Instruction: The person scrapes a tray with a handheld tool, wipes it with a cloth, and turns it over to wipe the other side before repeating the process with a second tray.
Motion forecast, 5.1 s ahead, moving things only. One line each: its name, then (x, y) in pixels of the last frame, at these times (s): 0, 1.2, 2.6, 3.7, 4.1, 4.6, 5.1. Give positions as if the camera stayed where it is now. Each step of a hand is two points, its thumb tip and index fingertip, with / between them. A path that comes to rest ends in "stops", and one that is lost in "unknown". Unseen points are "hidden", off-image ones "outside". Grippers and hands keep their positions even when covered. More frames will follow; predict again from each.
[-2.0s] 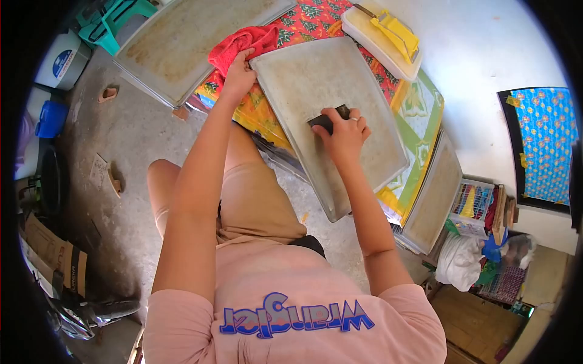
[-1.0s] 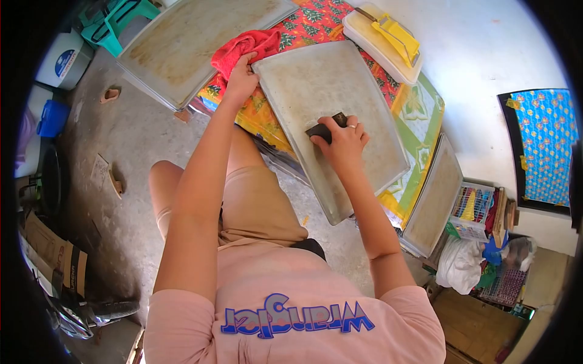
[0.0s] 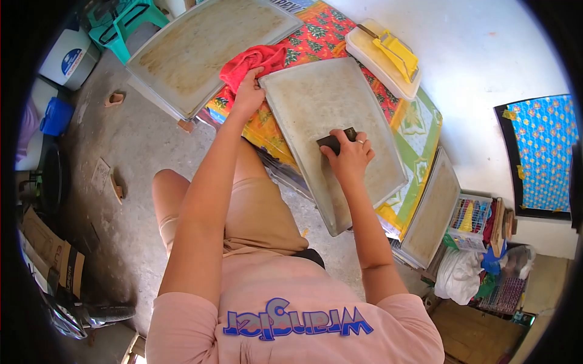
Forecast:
black rectangular scraper: (336, 140) (327, 139) (319, 114) (354, 92) (349, 109) (331, 87) (363, 101)
right hand: (324, 150)/(331, 135) (320, 148)/(328, 132) (311, 127)/(315, 111) (340, 95)/(353, 87) (337, 115)/(348, 103) (319, 94)/(331, 82) (353, 103)/(368, 95)

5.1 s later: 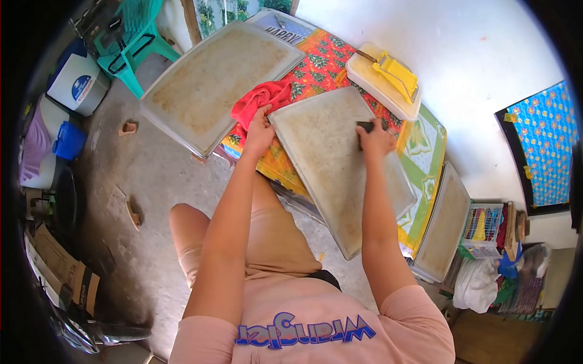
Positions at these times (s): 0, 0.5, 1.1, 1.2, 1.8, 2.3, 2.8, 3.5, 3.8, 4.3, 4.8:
black rectangular scraper: (368, 127) (381, 156) (363, 168) (376, 168) (367, 182) (344, 187) (334, 172) (382, 181) (381, 182) (380, 183) (377, 201)
left hand: (275, 125)/(271, 105) (275, 126)/(271, 105) (274, 127)/(270, 106) (274, 126)/(270, 105) (275, 126)/(271, 105) (274, 126)/(270, 105) (274, 129)/(271, 107) (287, 127)/(270, 105) (304, 178)/(299, 153) (326, 221)/(308, 196) (281, 186)/(281, 165)
right hand: (359, 130)/(372, 121) (370, 159)/(381, 148) (352, 174)/(362, 162) (365, 169)/(377, 160) (351, 189)/(362, 175) (336, 195)/(345, 179) (324, 182)/(335, 165) (370, 182)/(384, 174) (370, 183)/(384, 175) (369, 184)/(384, 177) (367, 203)/(381, 192)

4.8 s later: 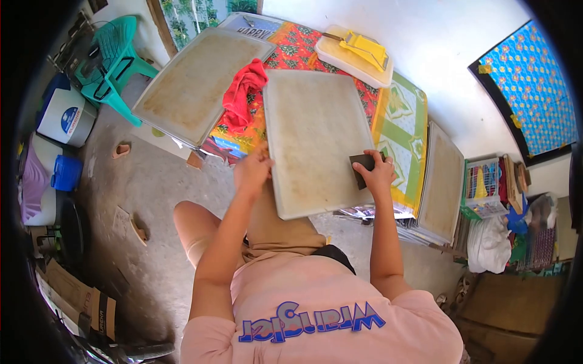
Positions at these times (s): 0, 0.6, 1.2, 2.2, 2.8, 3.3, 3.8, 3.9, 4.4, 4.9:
black rectangular scraper: (365, 163) (322, 158) (308, 167) (308, 161) (296, 172) (286, 156) (273, 154) (285, 139) (284, 168) (339, 162)
metal baking tray: (319, 140) (307, 135) (303, 133) stops
left hand: (271, 162)/(269, 144) (250, 179)/(254, 171) (249, 186)/(257, 181) stops
right hand: (355, 166)/(367, 153) (315, 170)/(317, 155) (308, 178)/(306, 163) (305, 173)/(303, 159) (296, 187)/(292, 174) (283, 169)/(280, 153) (273, 167)/(270, 153) (280, 151)/(280, 136) (284, 179)/(283, 163) (331, 174)/(335, 159)

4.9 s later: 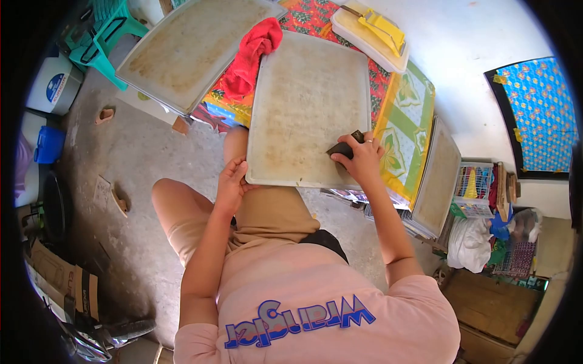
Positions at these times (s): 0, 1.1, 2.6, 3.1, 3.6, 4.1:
black rectangular scraper: (345, 146) (341, 151) (343, 131) (368, 123) (359, 133) (374, 128)
right hand: (335, 157)/(342, 141) (332, 163)/(337, 148) (331, 140)/(341, 124) (357, 129)/(368, 117) (352, 139)/(361, 125) (362, 132)/(373, 121)

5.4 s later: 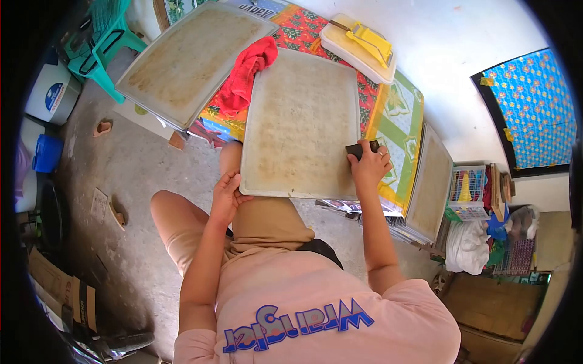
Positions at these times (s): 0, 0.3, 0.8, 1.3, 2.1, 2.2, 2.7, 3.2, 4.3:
black rectangular scraper: (362, 149) (349, 153) (350, 160) (319, 143) (344, 111) (344, 110) (362, 95) (345, 83) (340, 71)
right hand: (351, 158)/(361, 143) (340, 164)/(350, 147) (339, 166)/(352, 152) (306, 150)/(319, 134) (338, 117)/(349, 105) (336, 118)/(346, 106) (353, 98)/(364, 91) (340, 89)/(350, 80) (333, 79)/(343, 67)

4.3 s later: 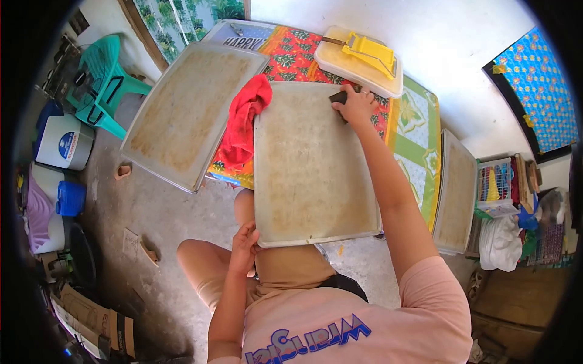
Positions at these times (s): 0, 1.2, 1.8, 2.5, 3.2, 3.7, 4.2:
black rectangular scraper: (343, 96) (321, 194) (277, 211) (262, 198) (270, 206) (288, 221) (287, 221)
left hand: (256, 231)/(260, 221) (272, 238)/(255, 222) (274, 226)/(267, 210) (262, 205)/(260, 199) (264, 214)/(263, 205) (281, 224)/(282, 221) (282, 224)/(282, 221)
right hand: (337, 106)/(345, 91) (332, 191)/(329, 173) (296, 205)/(306, 174) (362, 144)/(376, 132) stops

